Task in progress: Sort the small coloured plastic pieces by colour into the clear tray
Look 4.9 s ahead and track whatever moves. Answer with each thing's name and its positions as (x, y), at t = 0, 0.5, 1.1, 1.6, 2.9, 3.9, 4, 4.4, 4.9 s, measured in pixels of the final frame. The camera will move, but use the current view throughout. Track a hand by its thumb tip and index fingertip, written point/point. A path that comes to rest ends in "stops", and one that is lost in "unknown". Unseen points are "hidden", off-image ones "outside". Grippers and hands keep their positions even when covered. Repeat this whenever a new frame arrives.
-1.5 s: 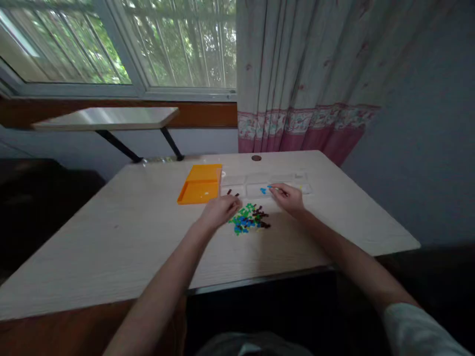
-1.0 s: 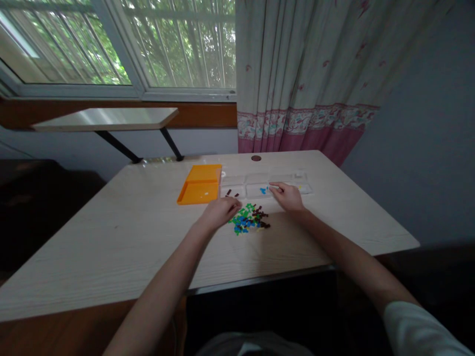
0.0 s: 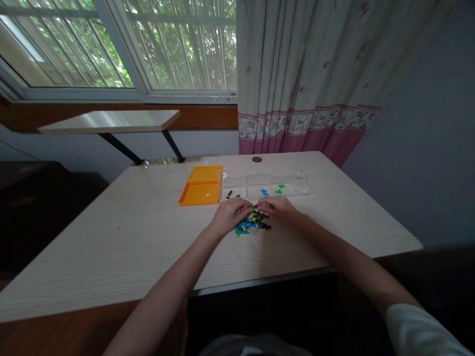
small brown plastic piece: (255, 206) (254, 206) (241, 192) (230, 187) (232, 193) hidden hidden hidden hidden
small brown plastic piece: hidden hidden (267, 225) (267, 222) (258, 206) (244, 193) (239, 190) (226, 192) (227, 198)
small brown plastic piece: hidden hidden hidden hidden hidden (264, 224) (264, 223) (264, 215) (258, 208)
left hand: (252, 210)/(252, 207) (251, 210)/(252, 208) (240, 196)/(239, 193) (232, 190)/(230, 188) (254, 211)/(255, 208) (242, 197)/(242, 194) (238, 194)/(237, 191) (233, 193)/(233, 189) (255, 212)/(256, 212)
right hand: (258, 208)/(257, 206) (259, 208)/(256, 204) (273, 233)/(269, 228) (272, 227)/(269, 228) (260, 210)/(260, 212) (267, 227)/(265, 225) (267, 225)/(265, 225) (265, 215)/(264, 217) (260, 210)/(259, 213)

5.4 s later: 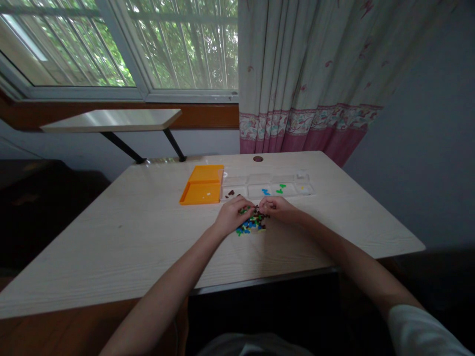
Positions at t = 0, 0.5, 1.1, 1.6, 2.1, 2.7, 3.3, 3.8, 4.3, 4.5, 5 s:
small brown plastic piece: (257, 207) (245, 192) (233, 188) (233, 196) (233, 196) hidden hidden hidden hidden hidden hidden
small white plastic piece: hidden hidden hidden (261, 207) (257, 207) (249, 196) hidden hidden (211, 193) stops
small brown plastic piece: hidden hidden hidden hidden hidden (267, 214) (267, 213) (267, 211) (257, 207) stops
left hand: (253, 209)/(254, 208) (242, 197)/(242, 194) (232, 191)/(232, 192) (254, 210)/(254, 207) (254, 211)/(255, 211) (245, 200)/(246, 198) (218, 188)/(216, 187) (222, 191)/(221, 188) (254, 212)/(257, 209) stops
right hand: (260, 212)/(260, 212) (266, 234)/(266, 229) (265, 231)/(264, 229) (262, 207)/(263, 207) (260, 210)/(261, 208) (269, 209)/(269, 208) (272, 217)/(271, 215) (271, 209)/(270, 210) (258, 209)/(258, 211) stops

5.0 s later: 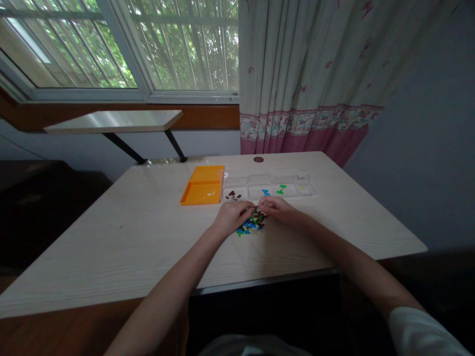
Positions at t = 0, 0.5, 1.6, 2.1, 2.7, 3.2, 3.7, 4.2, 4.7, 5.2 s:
small brown plastic piece: (256, 207) (243, 193) hidden hidden hidden hidden hidden hidden hidden hidden
small brown plastic piece: hidden (266, 214) (267, 211) (257, 208) (257, 207) (245, 195) (244, 194) (245, 194) (243, 193) (234, 192)
left hand: (252, 210)/(254, 210) (241, 196)/(242, 195) (244, 200)/(243, 199) (255, 213)/(255, 210) (254, 210)/(255, 207) (244, 198)/(243, 195) (244, 198)/(243, 195) (244, 198)/(243, 194) (243, 196)/(242, 194) (232, 192)/(230, 191)
right hand: (261, 208)/(260, 210) (272, 216)/(267, 214) (270, 211)/(268, 212) (258, 211)/(258, 210) (259, 209)/(258, 208) (271, 217)/(268, 216) (270, 216)/(268, 216) (270, 216)/(268, 216) (269, 213)/(267, 213) (268, 209)/(267, 209)

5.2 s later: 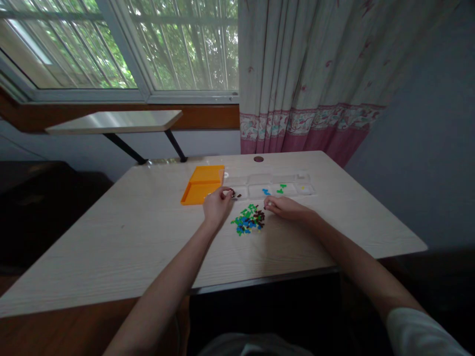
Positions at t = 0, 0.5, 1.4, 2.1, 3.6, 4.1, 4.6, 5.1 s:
small brown plastic piece: (264, 209) (263, 204) (258, 206) (244, 193) (234, 193) hidden hidden hidden
small brown plastic piece: hidden hidden hidden (258, 211) (262, 207) (257, 203) (255, 204) (240, 192)
left hand: (232, 192)/(230, 191) (249, 207)/(250, 205) (255, 210)/(256, 207) (242, 198)/(243, 194) (232, 193)/(233, 190) (253, 209)/(253, 205) (253, 209)/(254, 206) (240, 196)/(239, 194)
right hand: (268, 208)/(266, 209) (266, 203)/(264, 203) (259, 207)/(258, 206) (265, 212)/(257, 211) (264, 205)/(263, 206) (258, 202)/(258, 206) (255, 203)/(256, 208) (266, 211)/(264, 210)

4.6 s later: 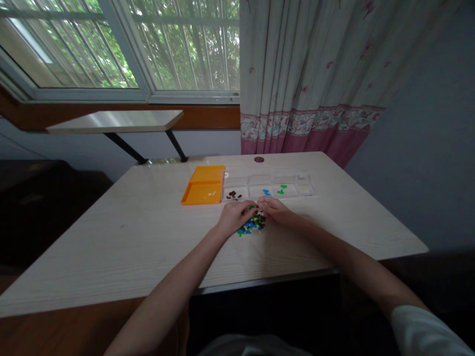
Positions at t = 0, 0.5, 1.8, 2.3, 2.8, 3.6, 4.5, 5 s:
small brown plastic piece: (257, 205) (242, 192) hidden hidden hidden hidden hidden hidden
small brown plastic piece: hidden (264, 210) (262, 211) (257, 208) (257, 206) (242, 191) hidden hidden
left hand: (255, 210)/(256, 207) (242, 197)/(240, 194) (244, 200)/(244, 199) (256, 214)/(255, 210) (253, 210)/(254, 208) (241, 196)/(240, 192) (257, 213)/(257, 210) (256, 211)/(257, 210)
right hand: (257, 204)/(258, 209) (267, 212)/(265, 211) (266, 212)/(264, 212) (262, 211)/(260, 210) (261, 209)/(259, 207) (265, 210)/(263, 209) (262, 205)/(261, 205) (261, 207)/(260, 208)

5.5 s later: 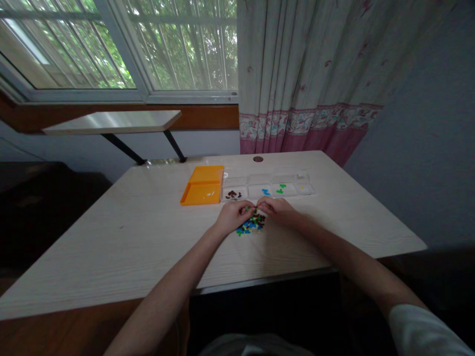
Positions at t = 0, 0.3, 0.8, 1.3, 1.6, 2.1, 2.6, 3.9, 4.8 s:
small brown plastic piece: (256, 207) (243, 192) (242, 190) (242, 190) (234, 188) (234, 194) hidden hidden hidden
small green plastic piece: hidden hidden hidden (257, 211) (256, 211) (254, 206) (255, 204) (273, 188) (279, 189)
left hand: (253, 210)/(254, 209) (241, 197)/(241, 194) (240, 196)/(241, 192) (240, 195)/(240, 192) (234, 191)/(233, 193) (257, 212)/(256, 211) (258, 208)/(256, 210) (245, 211)/(249, 211) (251, 206)/(252, 204)
right hand: (260, 207)/(257, 206) (262, 208)/(254, 205) (262, 210)/(256, 208) (262, 212)/(258, 211) (262, 211)/(256, 211) (260, 207)/(255, 206) (259, 210)/(256, 206) (275, 190)/(272, 187) (257, 208)/(256, 206)

